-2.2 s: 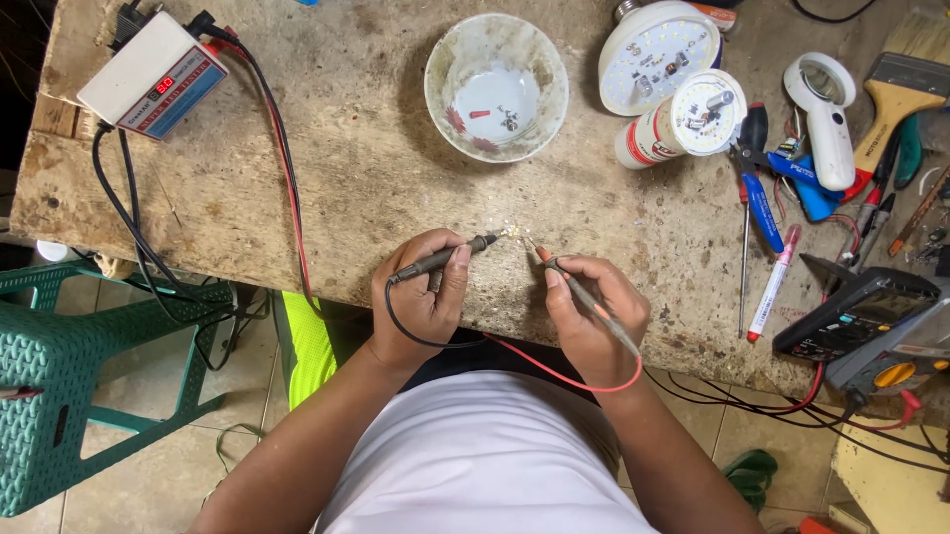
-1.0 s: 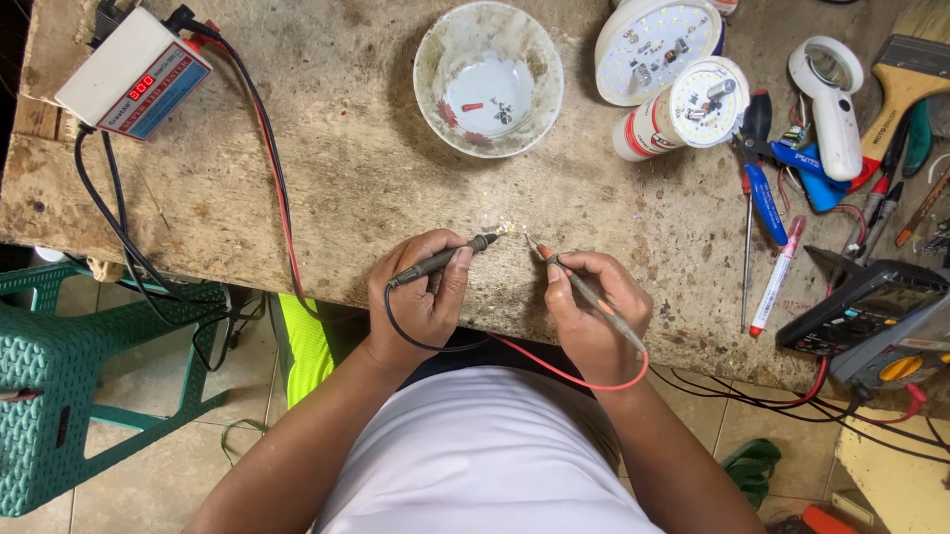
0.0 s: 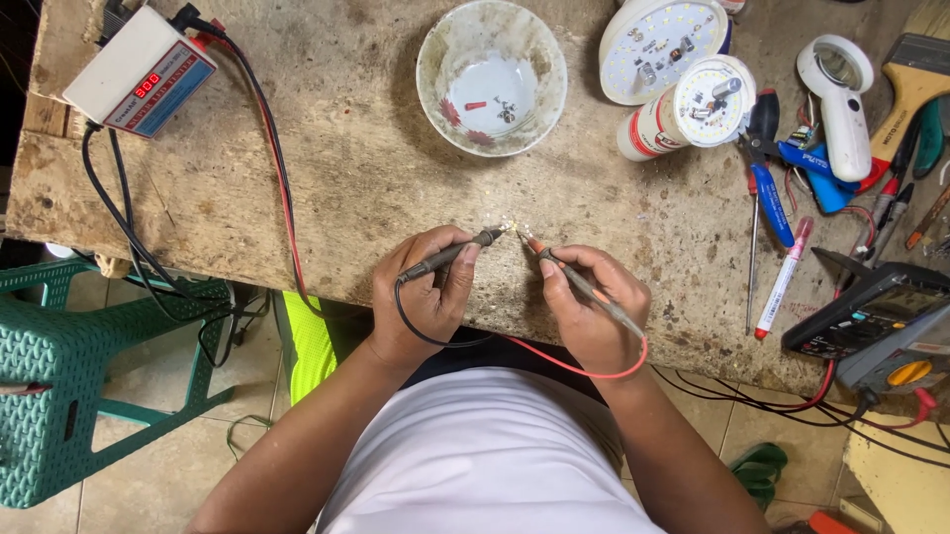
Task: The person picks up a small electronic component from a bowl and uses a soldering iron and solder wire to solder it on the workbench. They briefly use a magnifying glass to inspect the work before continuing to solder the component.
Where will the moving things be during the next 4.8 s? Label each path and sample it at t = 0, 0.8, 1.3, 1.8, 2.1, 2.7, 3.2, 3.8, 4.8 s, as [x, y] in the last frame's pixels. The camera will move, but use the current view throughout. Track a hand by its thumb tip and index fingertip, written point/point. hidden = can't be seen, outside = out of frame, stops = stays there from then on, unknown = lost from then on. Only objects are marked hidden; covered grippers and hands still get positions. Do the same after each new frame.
black test probe: [447, 255] [443, 260] [444, 259] [447, 259] [450, 258] [449, 258] [452, 260] [423, 263] [448, 261]

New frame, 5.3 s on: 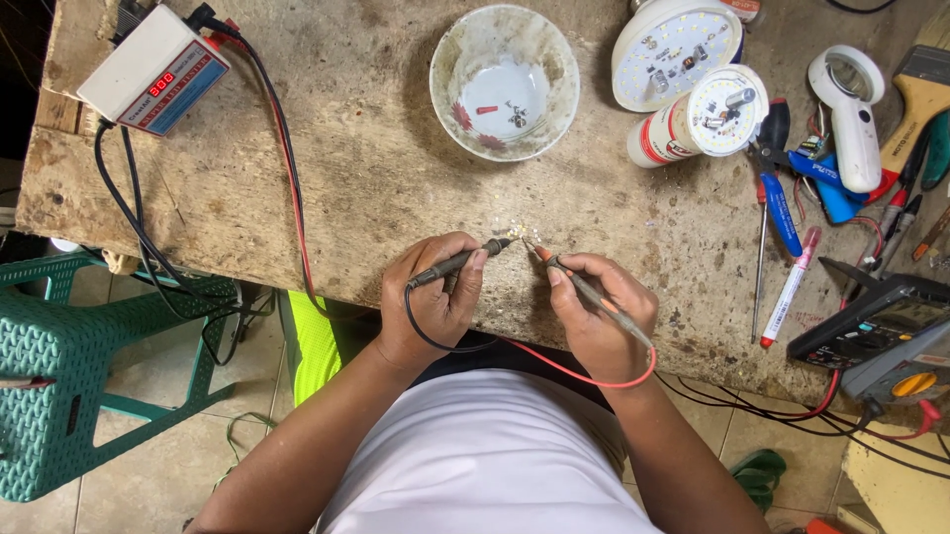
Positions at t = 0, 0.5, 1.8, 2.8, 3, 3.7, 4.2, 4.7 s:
red-tipped gray test probe: [592, 295] [591, 295] [593, 293] [594, 296] [594, 296] [593, 296] [595, 297] [655, 268]
right hand: [557, 272]/[564, 263] [556, 272]/[563, 263] [557, 269]/[565, 261] [558, 273]/[565, 264] [557, 273]/[565, 265] [557, 273]/[565, 265] [562, 275]/[569, 269] [713, 263]/[694, 240]

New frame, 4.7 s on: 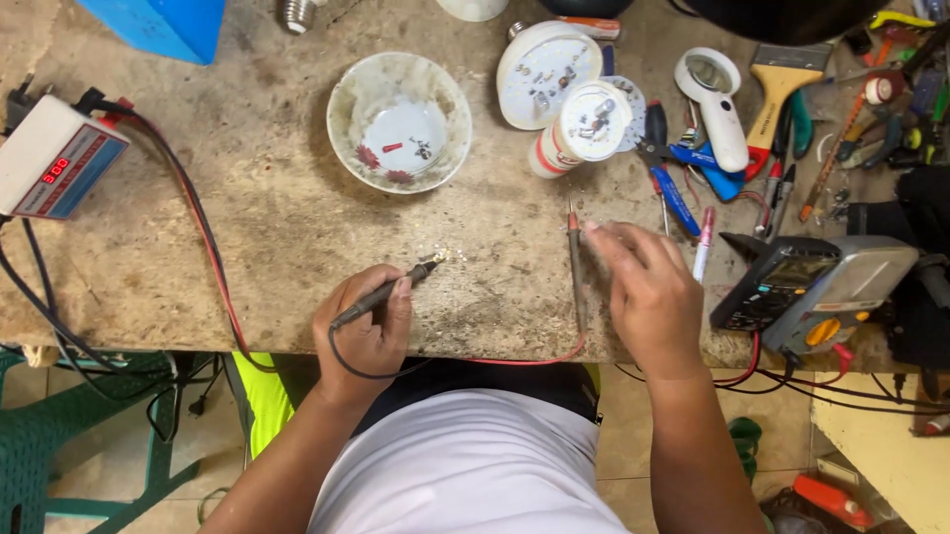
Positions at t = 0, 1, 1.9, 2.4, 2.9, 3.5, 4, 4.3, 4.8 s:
white magnifying glass: [715, 105] [495, 302] [502, 320] [502, 318] [502, 319] [501, 319] [501, 320] [501, 320] [592, 263]
right hand: [619, 250]/[597, 232] [504, 333]/[517, 294] [504, 346]/[522, 309] [503, 346]/[519, 308] [504, 347]/[521, 308] [502, 348]/[519, 308] [503, 346]/[519, 308] [504, 347]/[520, 309] [579, 287]/[611, 256]

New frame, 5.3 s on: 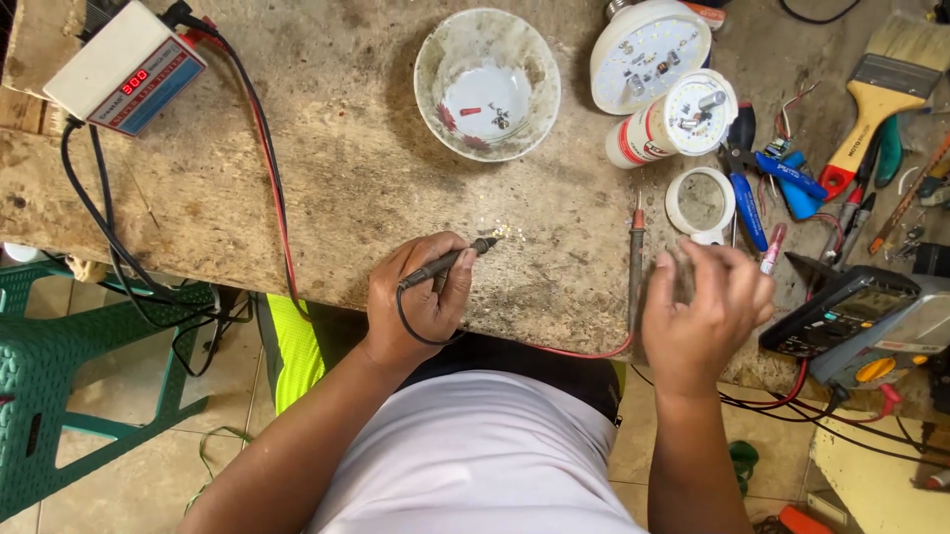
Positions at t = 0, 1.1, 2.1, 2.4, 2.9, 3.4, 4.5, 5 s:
black test probe: [444, 263] [445, 261] [448, 260] [446, 261] [447, 261] [445, 261] [399, 252] [384, 252]
red-tipped gray test probe: [635, 271] [582, 300] [573, 298] [570, 301] [572, 298] [570, 299] [577, 308] [561, 311]
left hand: [469, 252]/[465, 242] [469, 248]/[466, 239] [471, 249]/[465, 240] [470, 247]/[465, 239] [471, 248]/[466, 240] [471, 249]/[465, 243] [416, 240]/[423, 235] [399, 239]/[410, 232]
right hand: [665, 256]/[679, 243] [557, 277]/[559, 264] [549, 274]/[548, 265] [544, 276]/[546, 266] [548, 273]/[550, 264] [547, 274]/[548, 266] [542, 288]/[539, 280] [526, 294]/[527, 282]

